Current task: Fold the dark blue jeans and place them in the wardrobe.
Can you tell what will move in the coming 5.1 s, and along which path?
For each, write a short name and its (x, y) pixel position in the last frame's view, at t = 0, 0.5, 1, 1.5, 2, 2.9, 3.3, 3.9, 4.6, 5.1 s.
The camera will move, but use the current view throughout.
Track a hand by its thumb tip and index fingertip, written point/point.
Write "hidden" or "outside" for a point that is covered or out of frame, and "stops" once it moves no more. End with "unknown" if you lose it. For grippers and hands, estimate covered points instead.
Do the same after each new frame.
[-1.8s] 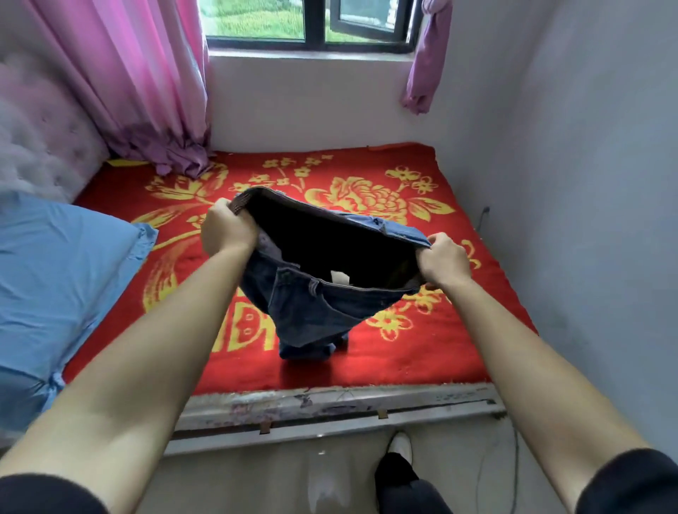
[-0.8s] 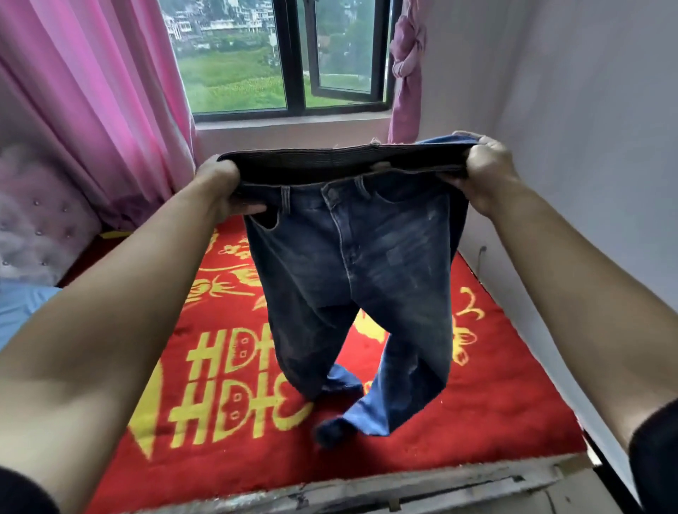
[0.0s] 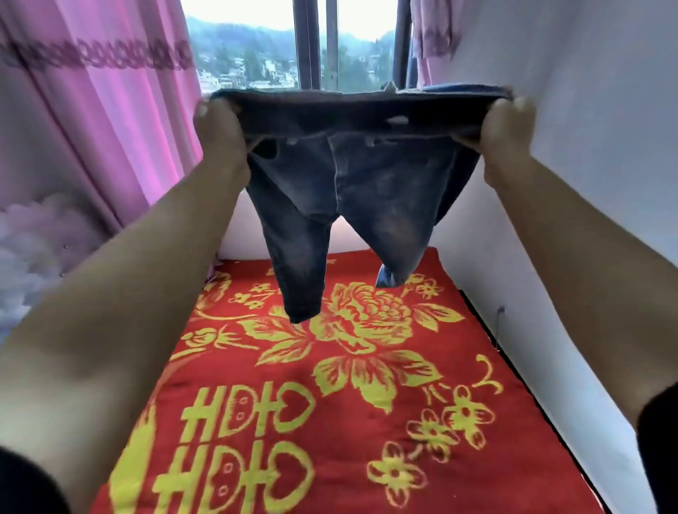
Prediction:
dark blue jeans: (341, 196) (323, 513) outside outside outside outside outside outside outside outside
left hand: (231, 117)/(238, 106) outside outside outside outside outside outside outside outside outside
right hand: (497, 114)/(483, 97) outside outside outside outside outside outside outside (252, 513)/(256, 505) (276, 513)/(287, 495)

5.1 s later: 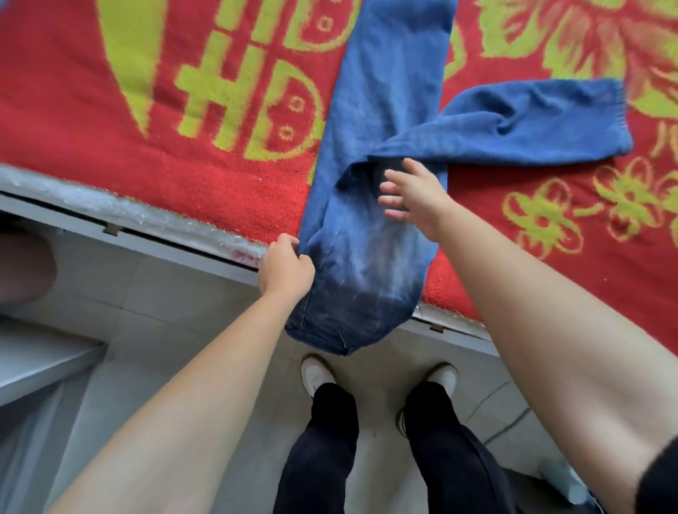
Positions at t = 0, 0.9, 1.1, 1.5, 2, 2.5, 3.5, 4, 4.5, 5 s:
dark blue jeans: (371, 212) (435, 128) (431, 105) (410, 89) (403, 84) (410, 71) (413, 66) (399, 127) (394, 146) (392, 153)
left hand: (300, 255)/(296, 243) (430, 101)/(427, 106) (407, 74)/(408, 83) (360, 71)/(360, 77) outside/(384, 13) outside outside (362, 48)/(381, 35) (379, 78)/(362, 65) (381, 89)/(346, 75)
right hand: (387, 175)/(403, 160) (647, 29)/(649, 22) outside outside outside outside outside (468, 60)/(460, 50) (441, 83)/(453, 89) (444, 79)/(468, 88)

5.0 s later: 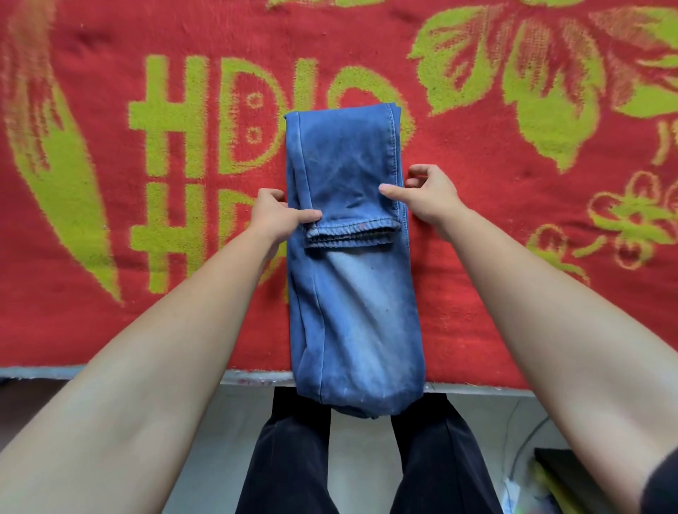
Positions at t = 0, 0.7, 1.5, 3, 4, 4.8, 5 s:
dark blue jeans: (353, 263) (358, 208) (350, 285) (353, 294) (340, 315) (347, 287) (347, 286)
left hand: (322, 214)/(285, 199) (324, 114)/(319, 87) (280, 211)/(299, 191) (320, 258)/(317, 236) (270, 275)/(256, 256) (335, 299)/(326, 263) (336, 298)/(327, 263)
right hand: (380, 187)/(410, 171) (401, 86)/(400, 68) (421, 208)/(393, 202) (394, 241)/(401, 220) (440, 284)/(417, 262) (360, 307)/(386, 269) (359, 306)/(383, 270)

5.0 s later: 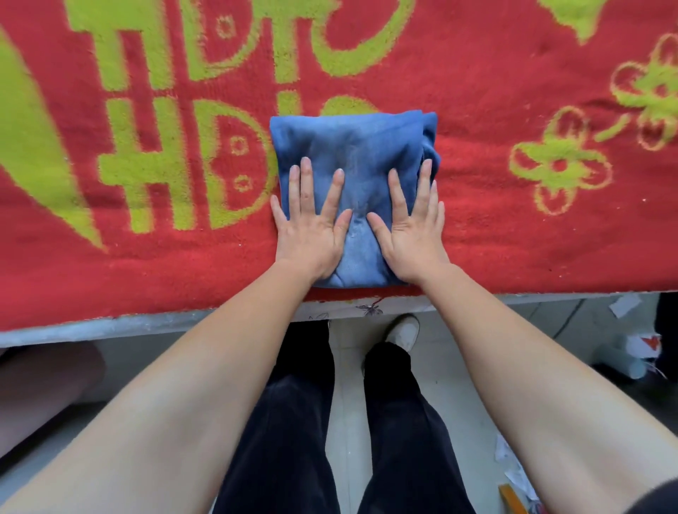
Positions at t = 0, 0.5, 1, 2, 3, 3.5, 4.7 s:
dark blue jeans: (356, 196) (360, 194) (356, 205) outside outside outside outside
left hand: (344, 211)/(331, 170) (351, 210)/(328, 157) (334, 189)/(314, 138) outside outside outside outside
right hand: (371, 217)/(395, 174) (378, 213)/(445, 167) (371, 189)/(387, 136) outside outside outside outside

